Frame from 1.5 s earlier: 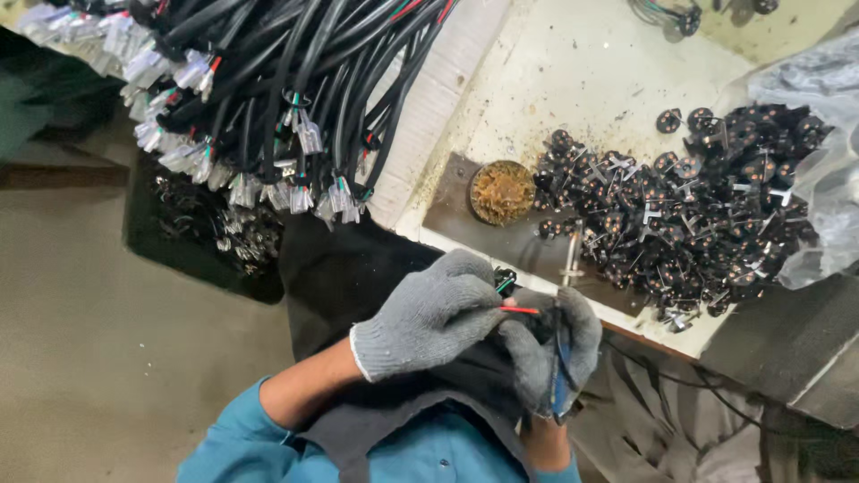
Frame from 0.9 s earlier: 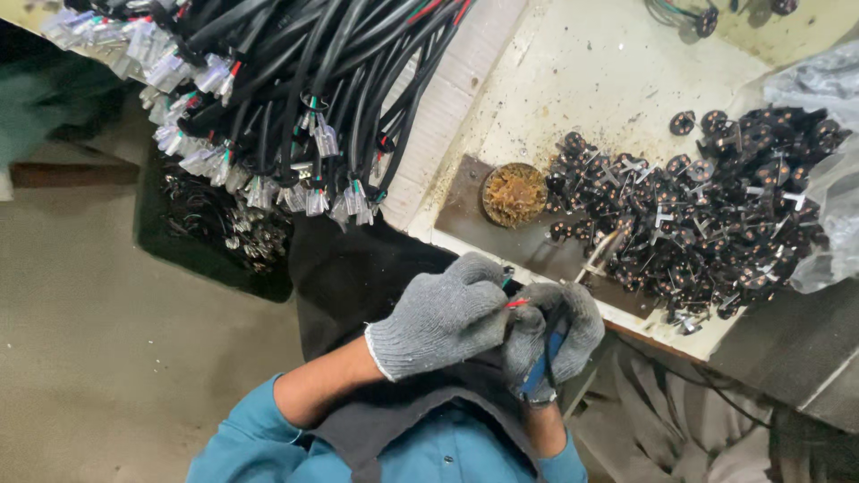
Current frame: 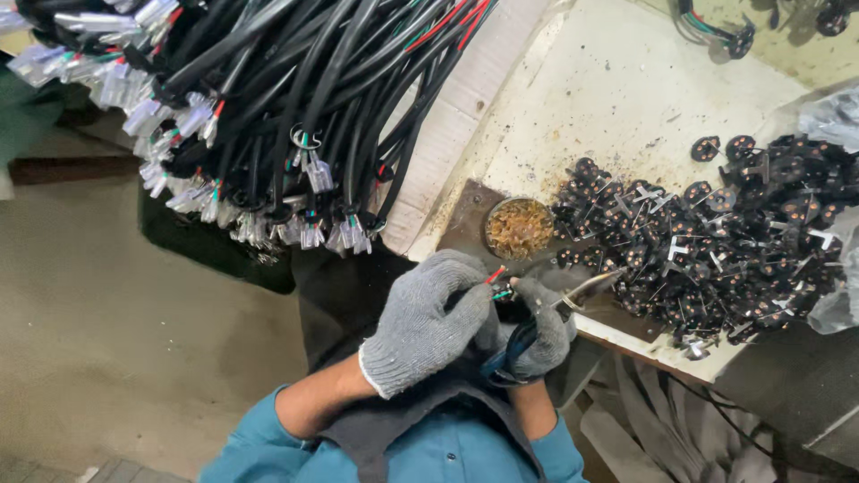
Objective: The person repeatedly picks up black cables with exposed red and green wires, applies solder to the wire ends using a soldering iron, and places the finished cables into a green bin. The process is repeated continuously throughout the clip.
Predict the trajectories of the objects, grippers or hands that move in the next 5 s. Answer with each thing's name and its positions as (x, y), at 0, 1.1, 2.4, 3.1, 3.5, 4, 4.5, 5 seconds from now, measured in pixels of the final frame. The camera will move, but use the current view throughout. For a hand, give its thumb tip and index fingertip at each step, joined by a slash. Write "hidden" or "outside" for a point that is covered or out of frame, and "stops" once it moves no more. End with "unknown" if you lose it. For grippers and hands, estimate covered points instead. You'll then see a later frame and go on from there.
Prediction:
blue-handled soldering iron: (540, 319) (582, 341) (567, 360) (594, 356) (586, 366) (558, 369) (549, 355) (572, 344)
black cable with red and green wires: (486, 284) (498, 281) (502, 282) (507, 281) (505, 285) (502, 290) (499, 277) (500, 274)
small round black contact disc: (505, 288) (505, 273) (505, 276) (512, 275) (512, 278) (505, 281) (504, 269) (504, 269)
left hand: (481, 292)/(480, 282) (505, 295)/(488, 288) (510, 298)/(491, 286) (511, 303)/(496, 288) (522, 314)/(501, 292) (514, 304)/(495, 294) (510, 292)/(496, 281) (511, 289)/(489, 284)
right hand: (491, 295)/(520, 282) (561, 337)/(578, 305) (546, 346)/(553, 327) (573, 354)/(577, 320) (559, 346)/(563, 325) (538, 341)/(541, 327) (535, 332)/(537, 316) (547, 328)/(546, 310)

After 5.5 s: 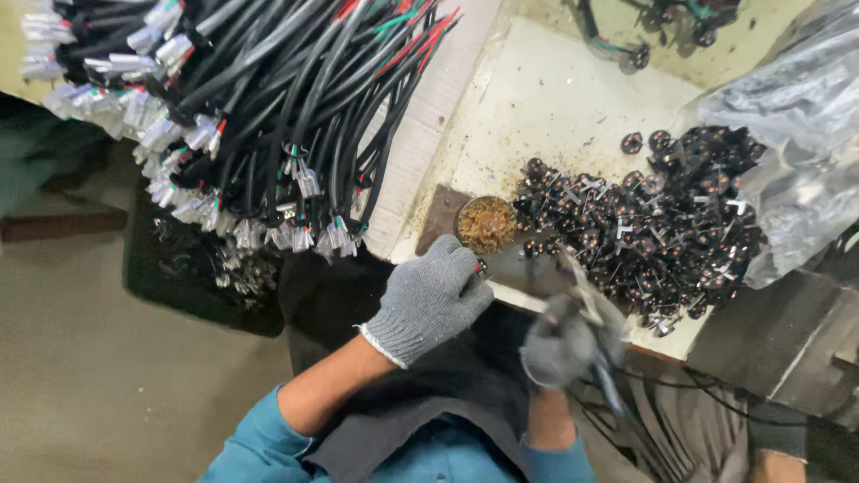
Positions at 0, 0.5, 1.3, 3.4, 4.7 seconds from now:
blue-handled soldering iron: (597, 338) (529, 313) (525, 303) (559, 297) (554, 343)
black cable with red and green wires: (474, 274) (450, 266) (450, 268) hidden hidden
small round black contact disc: (479, 267) (457, 258) (458, 259) hidden hidden
small round black contact disc: (532, 248) (516, 268) (497, 262) stops
left hand: (485, 285)/(466, 281) (456, 272)/(444, 266) (460, 277)/(442, 273) (562, 78)/outside (465, 341)/(472, 330)
right hand: (580, 323)/(607, 289) (518, 283)/(524, 267) (492, 292)/(514, 273) (540, 275)/(552, 263) (514, 321)/(553, 304)

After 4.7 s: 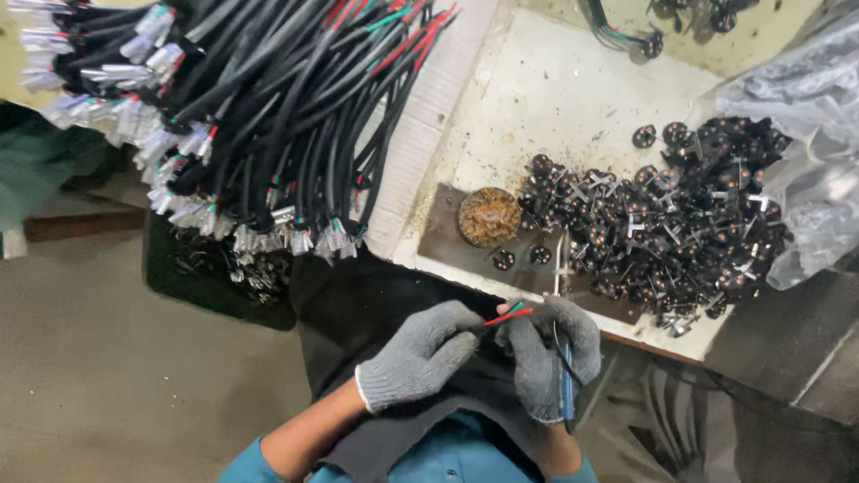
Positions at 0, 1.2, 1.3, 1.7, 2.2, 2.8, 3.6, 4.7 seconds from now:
blue-handled soldering iron: (562, 342) (584, 321) (547, 328) (555, 321) (559, 311) (597, 321) (573, 350) (557, 352)
black cable with red and green wires: (483, 325) (472, 334) (470, 336) (481, 331) (475, 335) (471, 304) (481, 284) (484, 282)
left hand: (471, 340)/(478, 328) (483, 318)/(483, 320) (490, 321)/(487, 331) (486, 331)/(481, 319) (485, 320)/(484, 330) (475, 308)/(471, 299) (486, 295)/(477, 282) (493, 297)/(480, 286)
right hand: (521, 320)/(561, 302) (511, 326)/(549, 300) (507, 320)/(542, 293) (507, 317)/(550, 290) (500, 324)/(547, 286) (536, 295)/(594, 286) (557, 333)/(558, 317) (539, 330)/(539, 316)

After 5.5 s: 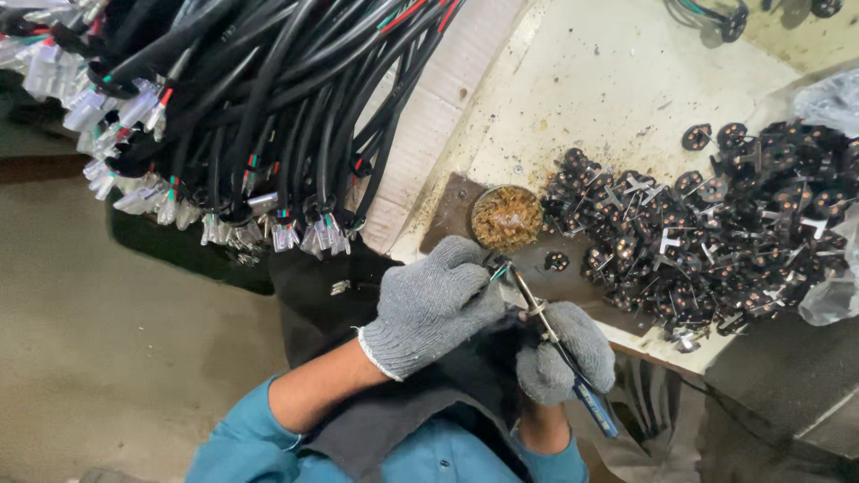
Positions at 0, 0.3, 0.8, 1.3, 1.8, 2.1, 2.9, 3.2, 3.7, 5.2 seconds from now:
blue-handled soldering iron: (561, 349) (546, 354) (545, 354) (568, 348) (566, 342) (576, 340) (615, 420) (601, 355) (565, 347) (588, 314)
small round black contact disc: (497, 263) (497, 263) (497, 263) (497, 263) (500, 269) (502, 273) (500, 274) (498, 274) (490, 277) (495, 287)
left hand: (502, 297)/(483, 285) (502, 305)/(481, 291) (500, 299)/(481, 285) (497, 290)/(482, 283) (498, 286)/(481, 282) (499, 281)/(480, 280) (502, 286)/(484, 280) (501, 284)/(478, 281) (496, 284)/(473, 277) (476, 285)/(465, 279)
right hand: (547, 334)/(543, 309) (528, 326)/(534, 313) (538, 323)/(534, 311) (550, 331)/(542, 308) (550, 323)/(550, 305) (554, 323)/(548, 304) (602, 422)/(580, 388) (574, 327)/(570, 310) (548, 334)/(571, 295) (543, 285)/(600, 282)

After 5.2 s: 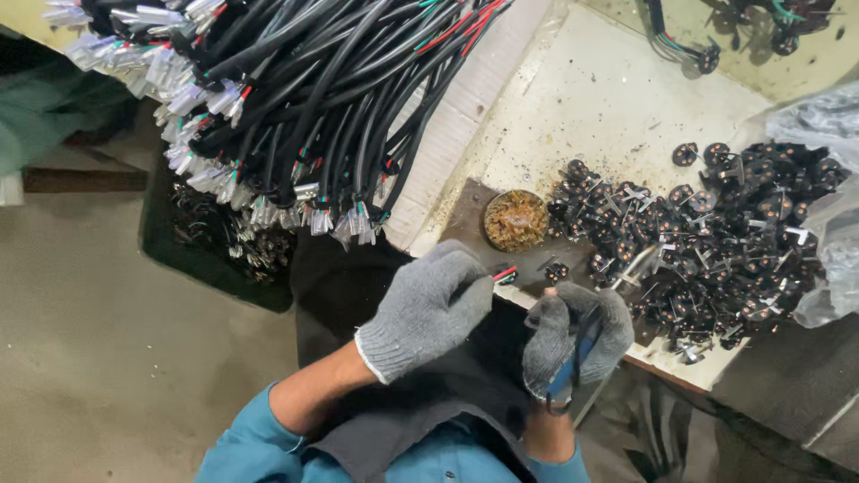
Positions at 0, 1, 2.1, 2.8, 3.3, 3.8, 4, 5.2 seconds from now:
blue-handled soldering iron: (593, 326) (537, 319) (533, 317) (531, 320) (586, 354) (561, 356) (561, 355) (575, 351)
small round black contact disc: (506, 274) (502, 291) (497, 269) stops
left hand: (487, 288)/(477, 283) (478, 283)/(486, 289) (487, 283)/(478, 274) (495, 286)/(480, 277) (497, 289)/(482, 278) (498, 288)/(485, 278) (505, 295)/(489, 280) (511, 294)/(487, 281)
right hand: (550, 299)/(604, 295) (494, 293)/(516, 281) (502, 285)/(520, 277) (503, 291)/(519, 291) (561, 328)/(564, 302) (545, 334)/(550, 315) (542, 333)/(547, 315) (554, 337)/(555, 316)

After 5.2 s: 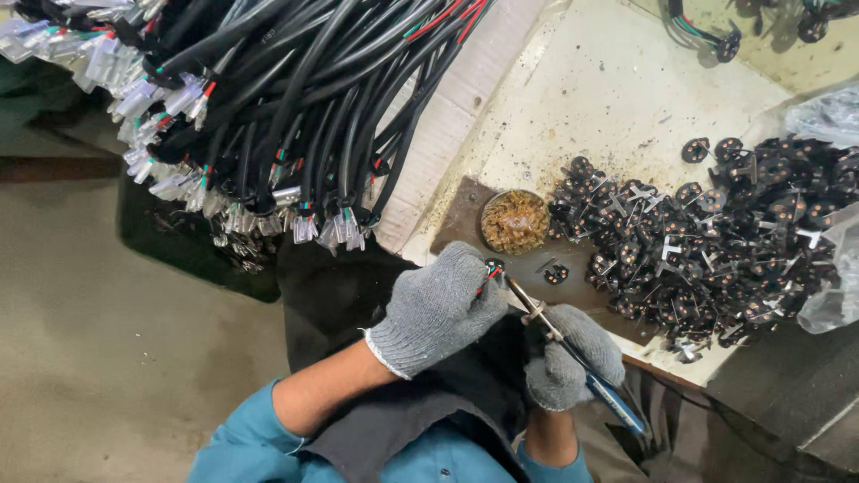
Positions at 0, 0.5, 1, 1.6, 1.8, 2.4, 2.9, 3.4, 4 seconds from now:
blue-handled soldering iron: (570, 349) (563, 351) (569, 344) (575, 348) (618, 386) (593, 325) (586, 331) (542, 353) hidden
black cable with red and green wires: (482, 284) (483, 282) (476, 285) (482, 280) (485, 280) (455, 266) (460, 266) (461, 261) (456, 250)
small round black contact disc: (494, 267) (493, 265) (487, 270) (490, 268) (493, 267) (469, 249) (472, 248) (475, 245) (473, 239)
left hand: (506, 293)/(481, 280) (499, 287)/(481, 280) (489, 288)/(467, 287) (496, 286)/(472, 285) (496, 283)/(473, 281) (473, 265)/(453, 259) (475, 265)/(455, 261) (477, 261)/(453, 257) (475, 252)/(451, 242)
right hand: (550, 336)/(550, 312) (540, 326)/(537, 311) (545, 328)/(541, 306) (558, 335)/(561, 311) (592, 367)/(587, 345) (574, 316)/(625, 291) (562, 328)/(602, 286) (513, 339)/(516, 320) (444, 297)/(428, 266)

